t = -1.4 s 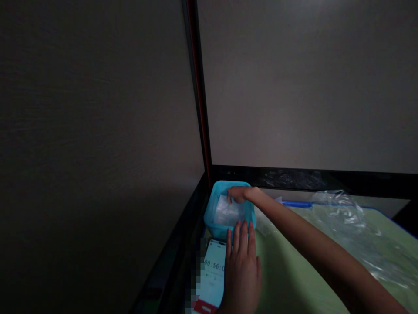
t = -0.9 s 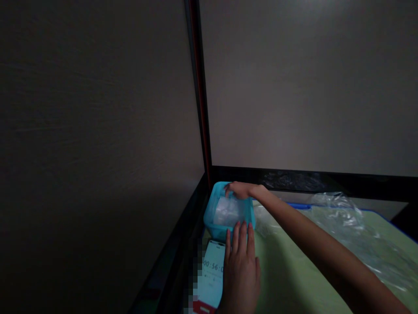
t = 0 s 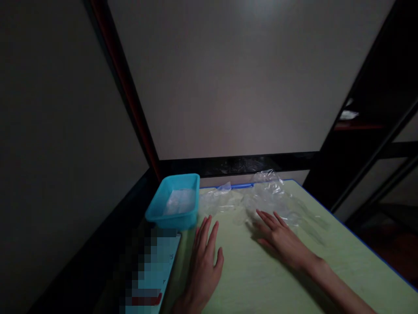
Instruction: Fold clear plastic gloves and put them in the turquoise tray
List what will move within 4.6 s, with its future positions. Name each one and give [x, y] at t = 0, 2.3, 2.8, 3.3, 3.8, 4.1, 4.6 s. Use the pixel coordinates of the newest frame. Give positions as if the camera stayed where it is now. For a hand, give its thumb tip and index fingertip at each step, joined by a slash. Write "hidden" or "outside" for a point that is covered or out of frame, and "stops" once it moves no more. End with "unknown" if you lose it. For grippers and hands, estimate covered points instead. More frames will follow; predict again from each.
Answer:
clear plastic glove: [269, 194] [226, 253] [237, 258] [243, 274] [240, 275] [249, 284] [248, 293]
left hand: [214, 248]/[218, 224] [226, 242]/[225, 243] unknown
right hand: [259, 241]/[252, 226] [249, 242]/[249, 231] [258, 234]/[260, 246] [256, 249]/[254, 231] [266, 253]/[259, 228] [281, 290]/[276, 245] [259, 268]/[246, 264]

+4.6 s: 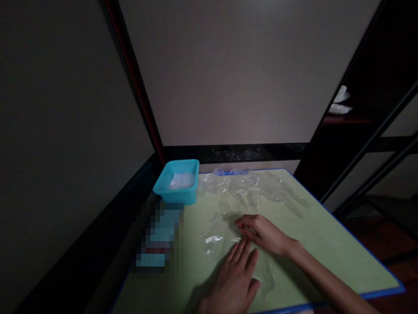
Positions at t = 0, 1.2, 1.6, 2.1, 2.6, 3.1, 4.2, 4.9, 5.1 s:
clear plastic glove: [232, 243] [234, 238] [236, 238] [235, 242] [233, 242] [232, 240] [237, 248] [235, 255] [235, 254]
left hand: [259, 285]/[259, 252] [260, 291]/[261, 256] [262, 292]/[261, 258] [264, 288]/[261, 258] [264, 290]/[261, 259] [264, 290]/[262, 258] [256, 302]/[263, 267] [215, 271]/[224, 240] [212, 254]/[221, 232]
right hand: [243, 228]/[233, 226] [215, 212]/[218, 208] [217, 196]/[218, 192] [213, 242]/[206, 235] [213, 242]/[203, 232] [206, 205]/[203, 200] [217, 241]/[207, 221] [246, 235]/[249, 211] [247, 230]/[243, 207]

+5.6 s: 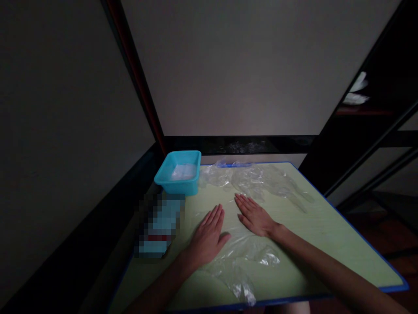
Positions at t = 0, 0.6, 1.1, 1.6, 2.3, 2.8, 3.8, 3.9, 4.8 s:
clear plastic glove: [236, 246] [237, 247] [237, 244] [234, 244] [233, 242] [233, 243] [225, 232] [224, 232] [228, 230]
left hand: [228, 236]/[225, 213] [228, 240]/[226, 214] [225, 248]/[226, 220] [225, 240]/[227, 217] [214, 253]/[219, 224] [201, 257]/[211, 240] [197, 253]/[203, 234] [205, 258]/[214, 241] [223, 280]/[225, 247]
right hand: [240, 218]/[235, 201] [250, 226]/[243, 207] [254, 238]/[255, 215] [240, 243]/[238, 217] [250, 285]/[246, 234] [265, 298]/[255, 293] [251, 230]/[243, 217] [246, 242]/[237, 227] [239, 270]/[230, 238]

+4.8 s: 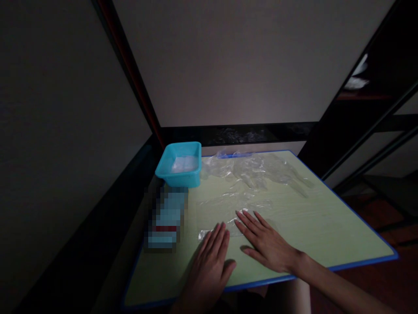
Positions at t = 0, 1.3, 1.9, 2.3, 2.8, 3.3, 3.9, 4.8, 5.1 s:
clear plastic glove: [232, 216] [242, 215] [244, 217] stops
left hand: [230, 262]/[231, 232] [235, 224]/[244, 209] [236, 226]/[245, 211] [235, 228]/[241, 203] [236, 226]/[239, 202] [230, 212]/[234, 194] [229, 212]/[233, 193] [230, 212]/[235, 196] [229, 210]/[231, 193]
right hand: [245, 252]/[235, 223] [241, 184]/[238, 183] [245, 183]/[243, 184] [243, 185]/[244, 183] [246, 186]/[249, 187] [245, 190]/[246, 192] [244, 198]/[245, 198] [242, 196]/[243, 196] [249, 193]/[251, 194]

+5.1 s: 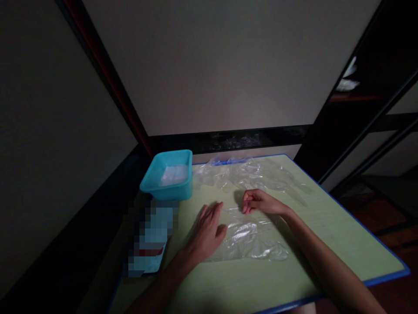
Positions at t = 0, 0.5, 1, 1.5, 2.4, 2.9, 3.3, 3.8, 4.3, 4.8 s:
clear plastic glove: [239, 236] [241, 240] [241, 240] [240, 240] [240, 239] [239, 237] [238, 235] [233, 242] [238, 250] [241, 252]
left hand: [224, 225]/[225, 205] [240, 237]/[241, 212] [240, 238]/[241, 212] [226, 241]/[227, 212] [221, 252]/[228, 223] [218, 254]/[223, 218] [216, 245]/[223, 225] [213, 257]/[220, 236] [242, 293]/[246, 261] [250, 309]/[254, 273]
right hand: [243, 206]/[246, 206] [243, 219]/[245, 219] [240, 223]/[245, 223] [240, 223]/[244, 223] [240, 223]/[244, 224] [243, 220]/[246, 220] [258, 191]/[256, 203] [241, 206]/[238, 212] [228, 215]/[226, 216] [217, 221]/[213, 221]

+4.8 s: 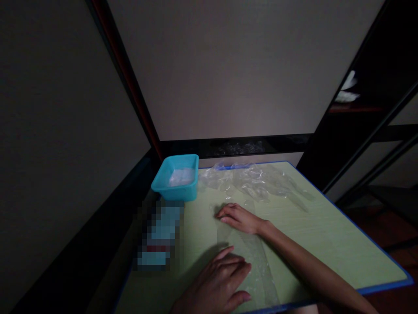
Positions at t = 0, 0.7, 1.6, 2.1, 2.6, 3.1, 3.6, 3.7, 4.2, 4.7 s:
clear plastic glove: [243, 251] [240, 242] [241, 252] stops
left hand: [250, 305]/[255, 272] [244, 288]/[250, 265] [222, 255]/[232, 240] [213, 240]/[223, 235] [213, 242]/[223, 235] [212, 240]/[222, 229] [211, 239]/[221, 226] [210, 241]/[221, 230] [212, 244]/[222, 233] [212, 243]/[222, 234]
right hand: [221, 221]/[217, 221] [231, 190]/[231, 196] [263, 220]/[259, 221] [282, 270]/[284, 273] [274, 263]/[265, 259] [267, 245]/[253, 240] [264, 241]/[252, 239] [263, 240]/[252, 236] [265, 245]/[253, 241] [264, 263]/[248, 258]

